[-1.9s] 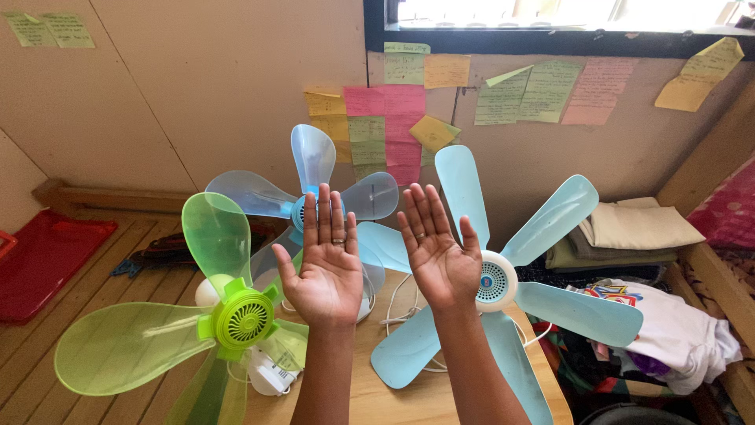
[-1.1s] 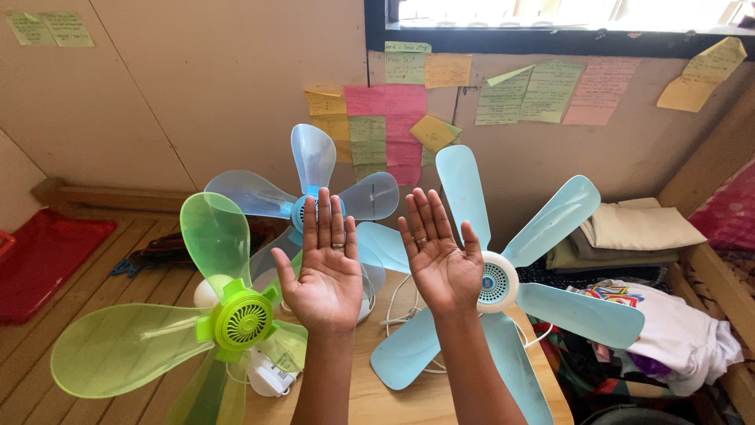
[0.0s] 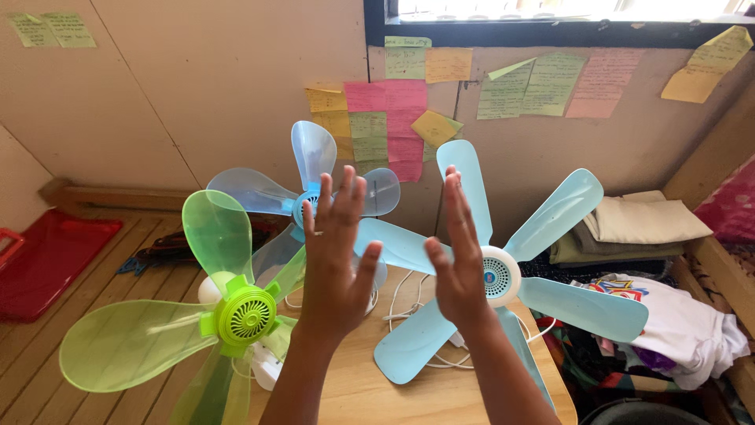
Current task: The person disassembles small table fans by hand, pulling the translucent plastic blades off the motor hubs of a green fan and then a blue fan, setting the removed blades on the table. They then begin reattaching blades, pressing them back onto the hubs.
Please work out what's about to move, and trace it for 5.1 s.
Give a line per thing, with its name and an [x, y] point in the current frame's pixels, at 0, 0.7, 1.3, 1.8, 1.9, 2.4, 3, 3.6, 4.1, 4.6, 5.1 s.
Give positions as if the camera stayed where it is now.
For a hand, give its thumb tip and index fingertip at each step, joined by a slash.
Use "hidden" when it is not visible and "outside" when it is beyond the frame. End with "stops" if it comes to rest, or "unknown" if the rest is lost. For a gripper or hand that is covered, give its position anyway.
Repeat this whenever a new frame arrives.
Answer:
green table fan with white base: [244, 318] [244, 318] [244, 318] [244, 318] [244, 318] [244, 318] [247, 319] [191, 337] [134, 354] [280, 311] [384, 284]
left hand: [379, 241]/[358, 183] [386, 247]/[376, 199] [386, 306]/[387, 282] [354, 347]/[354, 338] [346, 357]/[351, 347] [310, 384]/[289, 363] [293, 307]/[279, 299] [282, 329]/[283, 315] [288, 334]/[300, 330] [366, 317]/[357, 293] [404, 295]/[405, 278]
right hand: [428, 239]/[453, 178] [406, 249]/[425, 199] [416, 277]/[424, 249] [380, 305]/[390, 300] [376, 307]/[380, 297] [330, 332]/[319, 296] [322, 326]/[314, 306] [345, 317]/[328, 319] [353, 327]/[342, 305] [380, 357]/[372, 297] [404, 325]/[411, 306]

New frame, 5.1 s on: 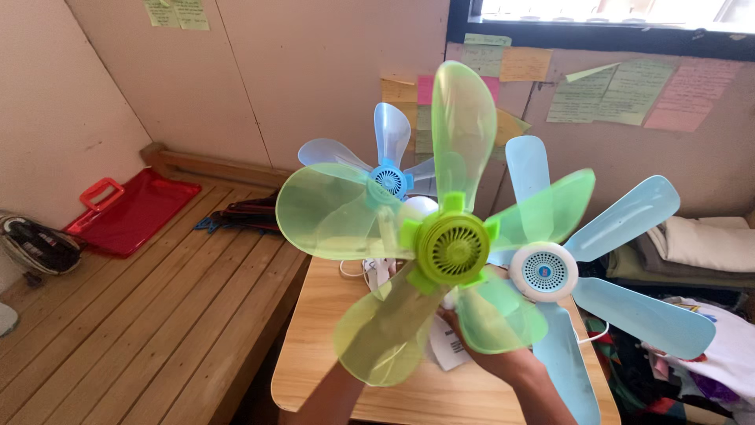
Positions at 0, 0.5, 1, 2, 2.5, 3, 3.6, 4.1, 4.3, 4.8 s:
green table fan with white base: [452, 249] [438, 216] [426, 225] [362, 222] [253, 216] [263, 267] [239, 296] [337, 313] [340, 316] [289, 304]
left hand: [449, 284]/[452, 269] [436, 283]/[439, 268] [407, 274]/[389, 239] [374, 276]/[386, 268] [326, 284]/[336, 280] [305, 318]/[320, 315] [295, 325]/[305, 311] [347, 321]/[347, 303] [355, 324]/[355, 305] [324, 320]/[331, 299]
right hand: [445, 314]/[454, 297] [424, 324]/[433, 286] [441, 341]/[440, 311] [414, 413]/[394, 390] [410, 300]/[408, 292] [389, 321]/[386, 287] [335, 326]/[328, 324] [371, 301]/[364, 295] [412, 310]/[411, 308] [346, 307]/[340, 301]

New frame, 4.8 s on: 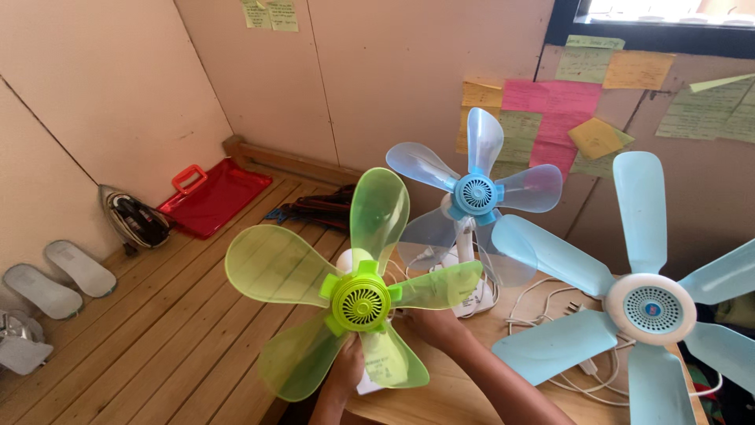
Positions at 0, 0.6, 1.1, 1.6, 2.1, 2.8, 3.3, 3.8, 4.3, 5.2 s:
green table fan with white base: [360, 305] [364, 285] [360, 285] [375, 281] [375, 277] [375, 277] [377, 278] [379, 281] [381, 285] [368, 283]
translucent green fan blade: [440, 287] [440, 287] [440, 287] [440, 287] [440, 287] [440, 287] [421, 271] [422, 279] [440, 290] [439, 277]
left hand: [381, 322]/[390, 302] [375, 282]/[383, 272] [375, 280]/[389, 268] [381, 276]/[381, 260] [386, 284]/[378, 262] [261, 327]/[237, 308] [401, 286]/[377, 257] [401, 287]/[381, 250] [400, 297]/[391, 259] [348, 292]/[306, 276]
right hand: [401, 312]/[396, 304] [375, 267]/[368, 265] [370, 276]/[370, 264] [381, 282]/[376, 273] [419, 285]/[404, 272] [446, 281]/[446, 264] [409, 279]/[400, 261] [409, 282]/[407, 273] [418, 290]/[410, 281] [442, 283]/[441, 272]

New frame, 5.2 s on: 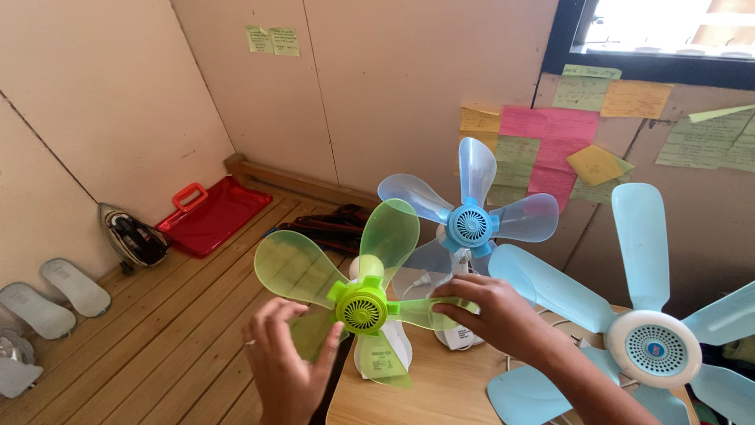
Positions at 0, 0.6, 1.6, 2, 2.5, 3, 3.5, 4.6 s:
green table fan with white base: [362, 311] [368, 311] [362, 329] [359, 332] [362, 332] [359, 332] [364, 334] [379, 330]
translucent green fan blade: [431, 313] [441, 305] [438, 324] [434, 327] [437, 329] [437, 331] [446, 326] [457, 303]
left hand: [341, 320]/[299, 302] [373, 324]/[348, 294] [382, 339]/[354, 312] [378, 346]/[349, 327] [377, 344]/[355, 344] [373, 348]/[358, 339] [374, 354]/[325, 303] [380, 353]/[397, 291]
right hand: [438, 312]/[438, 299] [466, 296]/[456, 288] [458, 318]/[451, 308] [458, 319]/[447, 312] [460, 320]/[445, 309] [458, 322]/[443, 310] [459, 320]/[450, 308] [480, 287]/[480, 288]

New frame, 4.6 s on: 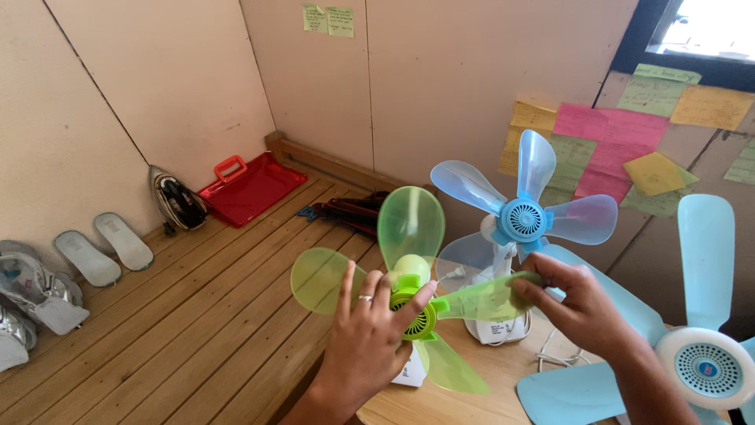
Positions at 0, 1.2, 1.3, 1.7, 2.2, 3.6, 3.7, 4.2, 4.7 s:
green table fan with white base: [410, 315] [414, 318] [417, 317] [419, 315] [420, 315] [402, 311] [401, 313] [383, 314] [383, 315]
translucent green fan blade: [488, 300] [488, 310] [488, 308] [488, 309] [494, 304] [538, 291] [537, 302] [483, 359] [450, 388]
left hand: [408, 339]/[433, 280] [433, 353]/[439, 286] [436, 349]/[436, 283] [440, 345]/[443, 285] [431, 347]/[443, 287] [410, 344]/[427, 285] [409, 340]/[425, 280] [393, 340]/[423, 277] [382, 342]/[408, 277]
right hand: [516, 286]/[516, 287] [484, 296]/[474, 281] [489, 293]/[476, 276] [492, 293]/[483, 281] [492, 285]/[481, 276] [537, 272]/[522, 249] [531, 275]/[531, 264] [500, 338]/[496, 326] [462, 404]/[462, 379]

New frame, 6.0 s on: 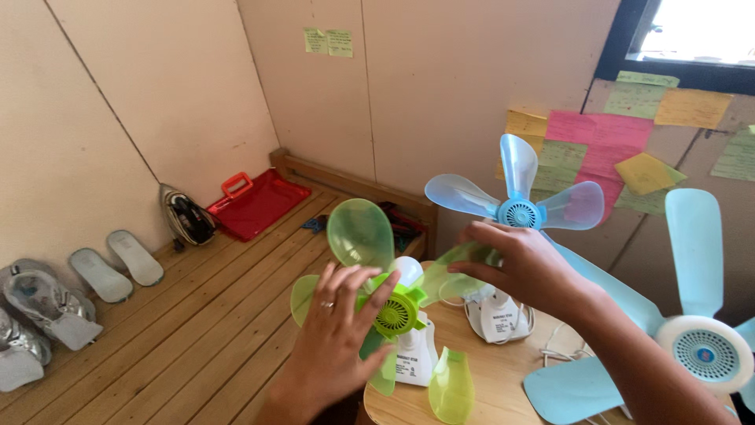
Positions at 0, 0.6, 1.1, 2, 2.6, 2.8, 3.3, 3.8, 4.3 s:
translucent green fan blade: [458, 272] [461, 293] [461, 292] [463, 290] [463, 292] stops
left hand: [392, 347]/[395, 273] [402, 332]/[419, 270] [405, 336]/[414, 278] [401, 337]/[411, 279] [405, 336]/[414, 277] [400, 335]/[414, 281] stops
right hand: [455, 271]/[461, 245] [465, 290]/[463, 272] [465, 282]/[455, 268] [462, 279]/[449, 267] [466, 279]/[455, 263] [466, 283]/[452, 270] [464, 284]/[446, 274] [462, 282]/[450, 267] [462, 284]/[449, 275]

